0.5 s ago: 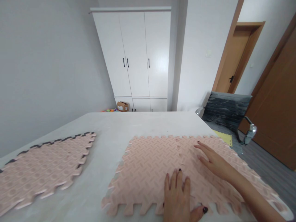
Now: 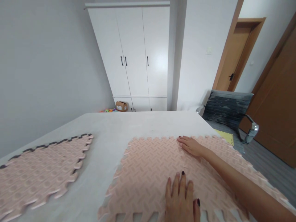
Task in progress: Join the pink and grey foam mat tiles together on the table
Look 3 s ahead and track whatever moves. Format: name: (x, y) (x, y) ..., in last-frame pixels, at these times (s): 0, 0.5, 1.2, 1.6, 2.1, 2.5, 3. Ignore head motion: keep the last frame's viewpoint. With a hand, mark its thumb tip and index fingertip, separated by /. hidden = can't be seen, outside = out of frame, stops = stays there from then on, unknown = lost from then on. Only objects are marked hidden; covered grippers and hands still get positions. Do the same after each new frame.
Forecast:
right hand: (181, 145)/(178, 140) (180, 146)/(178, 140) (180, 152)/(179, 139) (179, 153)/(179, 139) (179, 157)/(179, 139) (181, 163)/(178, 140) (181, 162)/(180, 141)

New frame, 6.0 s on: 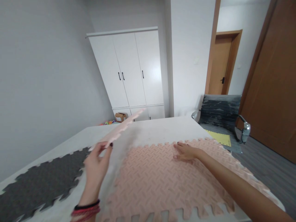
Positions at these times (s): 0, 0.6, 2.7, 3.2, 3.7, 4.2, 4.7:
pink foam mat tile: (120, 129) (189, 130) (187, 130) (187, 129) stops
left hand: (111, 146)/(108, 145) (175, 140)/(172, 138) (181, 143)/(178, 139) (182, 144)/(180, 140) (183, 144)/(181, 140) (180, 142)/(178, 138) (180, 142)/(178, 138)
right hand: (175, 158)/(175, 144) (213, 132)/(213, 133) (210, 135)/(210, 135) (209, 137)/(210, 135) (211, 136)/(210, 134) (198, 140)/(197, 141) (185, 139)/(190, 139)

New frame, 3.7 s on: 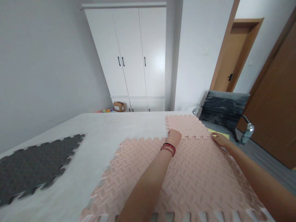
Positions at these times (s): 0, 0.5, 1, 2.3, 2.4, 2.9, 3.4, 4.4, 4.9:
grey foam mat tile: (37, 165) (37, 165) (37, 165) (37, 165) (37, 165) (17, 172) (29, 157) (151, 128) (150, 129)
left hand: (181, 141)/(179, 137) (178, 139)/(176, 134) (178, 139)/(176, 134) (171, 138)/(169, 134) (160, 136)/(158, 134) (50, 182)/(36, 191) (57, 155)/(50, 161) (129, 138)/(127, 136) (121, 143)/(127, 139)
right hand: (212, 135)/(211, 134) (197, 138)/(196, 139) (184, 137)/(190, 137) (204, 141)/(196, 138) (205, 141)/(196, 138) (201, 142)/(200, 140) (201, 142)/(200, 140) (200, 141)/(198, 138) (189, 138)/(186, 136)

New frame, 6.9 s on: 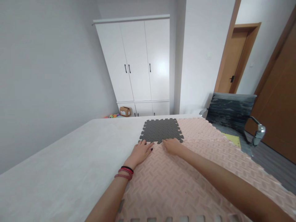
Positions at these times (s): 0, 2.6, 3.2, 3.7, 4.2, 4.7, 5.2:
right hand: (166, 146)/(163, 145) (175, 124)/(175, 123) (176, 123)/(175, 123) (168, 134)/(167, 127) (172, 142)/(173, 133) (173, 140)/(174, 134) (157, 149)/(154, 144)

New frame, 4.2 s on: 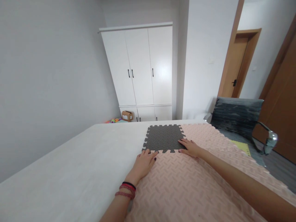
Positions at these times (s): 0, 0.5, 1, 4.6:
pink foam mat tile: (229, 175) (229, 175) (229, 175) (203, 179)
pink foam mat tile: (203, 136) (203, 136) (203, 136) (179, 122)
right hand: (179, 150)/(179, 140) (180, 149)/(180, 142) (164, 160)/(160, 153) outside/(243, 187)

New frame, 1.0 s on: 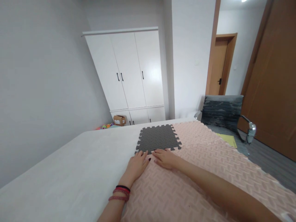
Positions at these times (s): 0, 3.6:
pink foam mat tile: (220, 170) (191, 172)
pink foam mat tile: (194, 133) (168, 123)
right hand: (155, 160)/(152, 154) (202, 216)/(214, 172)

